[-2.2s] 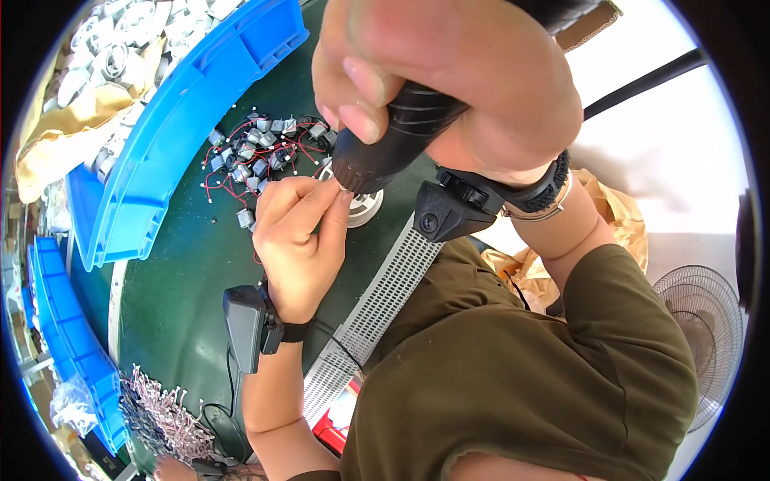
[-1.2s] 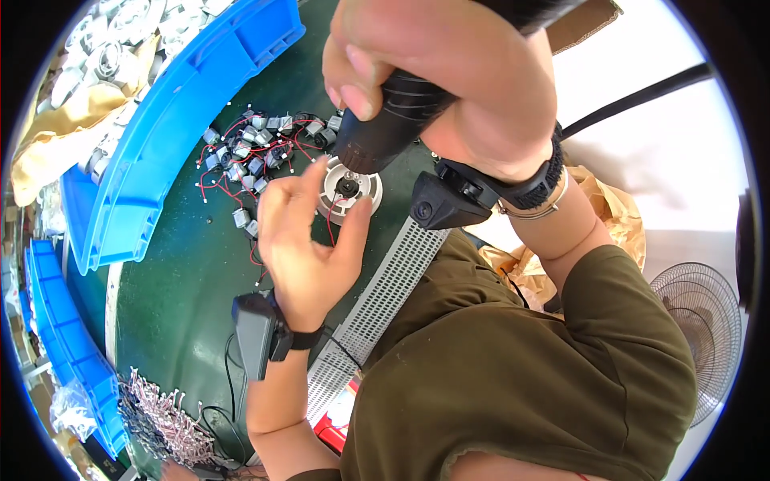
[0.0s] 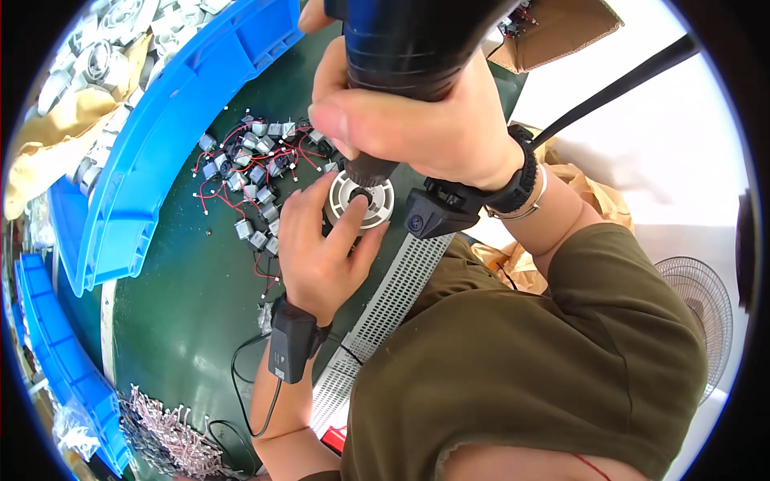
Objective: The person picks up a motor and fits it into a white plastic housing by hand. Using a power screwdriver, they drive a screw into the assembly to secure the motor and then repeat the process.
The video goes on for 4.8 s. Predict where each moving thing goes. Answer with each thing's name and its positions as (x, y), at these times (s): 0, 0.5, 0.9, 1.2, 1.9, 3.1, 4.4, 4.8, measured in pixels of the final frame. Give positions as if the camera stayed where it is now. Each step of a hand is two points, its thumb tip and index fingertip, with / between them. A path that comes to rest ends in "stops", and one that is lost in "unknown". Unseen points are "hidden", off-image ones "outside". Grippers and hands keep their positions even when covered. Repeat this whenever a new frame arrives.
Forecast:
black power screwdriver: (403, 60) (387, 54) (387, 25) (350, 14) (124, 1) (124, 1) (166, 15) (475, 44)
white round plastic housing: (361, 198) (346, 201) (149, 318) (149, 318) hidden hidden hidden hidden
white round plastic housing: hidden hidden hidden hidden hidden (357, 203) (375, 194) (349, 198)
small motor with red wire: hidden hidden hidden hidden (284, 165) (369, 194) (375, 194) (347, 198)
left hand: (373, 228)/(358, 201) (367, 220)/(332, 192) (144, 289)/(111, 299) (200, 178)/(190, 197) (132, 52)/(129, 51) (386, 237)/(322, 168) (384, 222)/(372, 193) (361, 223)/(347, 200)
right hand: (329, 113)/(300, 27) (348, 53)/outside (294, 14)/(321, 2) (225, 27)/outside (296, 193)/(267, 166) (392, 192)/(365, 170) unknown

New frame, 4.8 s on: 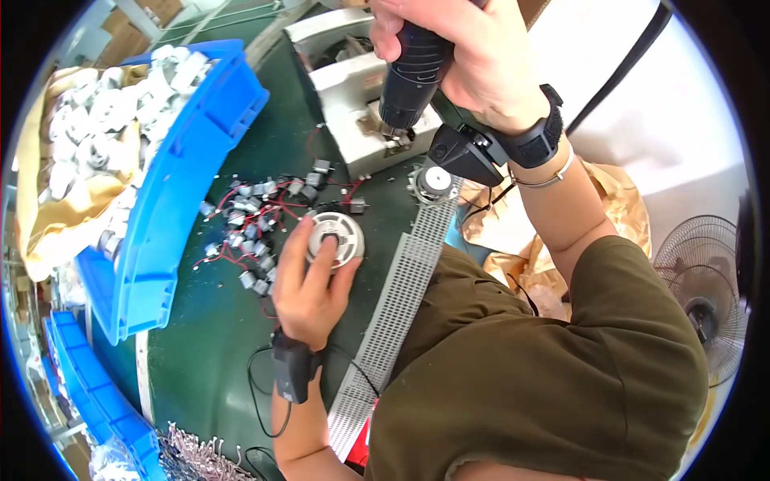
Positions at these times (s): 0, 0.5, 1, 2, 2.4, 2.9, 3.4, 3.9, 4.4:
black power screwdriver: (419, 66) (425, 78) (429, 82) (439, 88) (437, 85) (368, 137) (363, 133) stops
white round plastic housing: (333, 239) (327, 252) (327, 252) (328, 252) (328, 252) (336, 240) (343, 234) (348, 230) (348, 230)
right hand: outside (400, 24)/outside (411, 23)/outside (417, 33)/outside (410, 43)/outside (275, 88)/(266, 42) (241, 137)/(201, 36) (352, 109)/(211, 35) (253, 174)/(206, 85)

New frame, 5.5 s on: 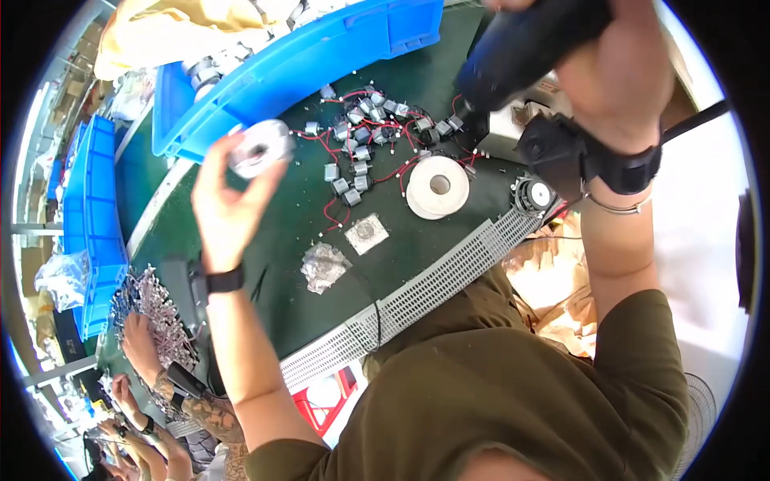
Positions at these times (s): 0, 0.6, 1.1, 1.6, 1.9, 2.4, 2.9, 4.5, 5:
black power screwdriver: (529, 42) outside outside outside outside outside outside (581, 114) (600, 129)
white round plastic housing: (261, 149) (192, 225) stops
white round plastic housing: hidden hidden hidden (295, 25) (307, 64) (447, 178) (437, 184) (424, 185) (427, 182)
small motor with red wire: hidden hidden (372, 133) (417, 135) (474, 122) (467, 157) (448, 174) (417, 186) (423, 184)
left hand: (274, 164)/(246, 139) (279, 114)/(275, 124) (220, 57)/(229, 50) (301, 19)/(291, 25) (266, 50)/(293, 47) (422, 152)/(408, 121) (438, 209)/(428, 135) (410, 211)/(419, 182) (420, 211)/(425, 182)

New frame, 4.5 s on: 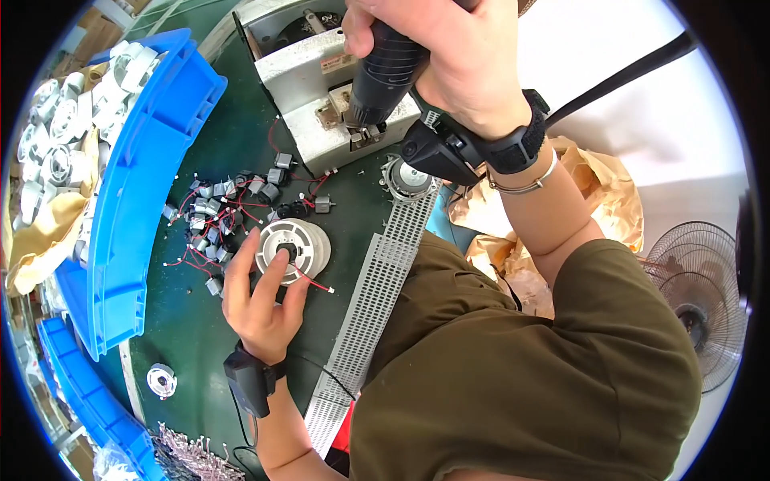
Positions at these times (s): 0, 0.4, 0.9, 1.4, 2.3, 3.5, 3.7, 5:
black power screwdriver: (391, 66) (409, 81) (254, 174) (260, 166) (283, 152) (263, 166) (270, 158) (341, 81)
white round plastic housing: (289, 250) (290, 245) (298, 240) (298, 239) (292, 248) (292, 248) (292, 248) (177, 326)
small motor with red wire: (286, 253) (291, 246) (299, 239) (299, 238) (292, 247) (292, 247) (292, 247) hidden
left hand: (298, 274)/(283, 252) (308, 268)/(287, 248) (318, 258)/(293, 244) (319, 259)/(294, 243) (267, 269)/(236, 258) (295, 260)/(263, 240) (283, 273)/(258, 255) (215, 316)/(177, 318)
right hand: outside outside (84, 233)/(81, 124) (103, 200)/(101, 122) (76, 161)/(78, 98) (54, 214)/(67, 132) unknown

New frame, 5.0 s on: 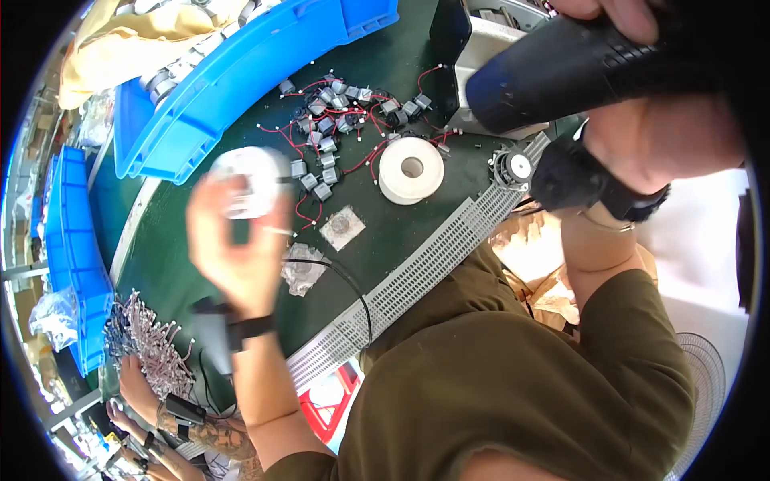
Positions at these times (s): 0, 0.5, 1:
black power screwdriver: (577, 66) (436, 30) outside
white round plastic housing: (247, 183) (147, 270) (147, 270)
small motor with red wire: hidden (296, 175) (326, 135)
left hand: (279, 201)/(243, 181) (293, 171)/(275, 175) (328, 170)/(302, 132)

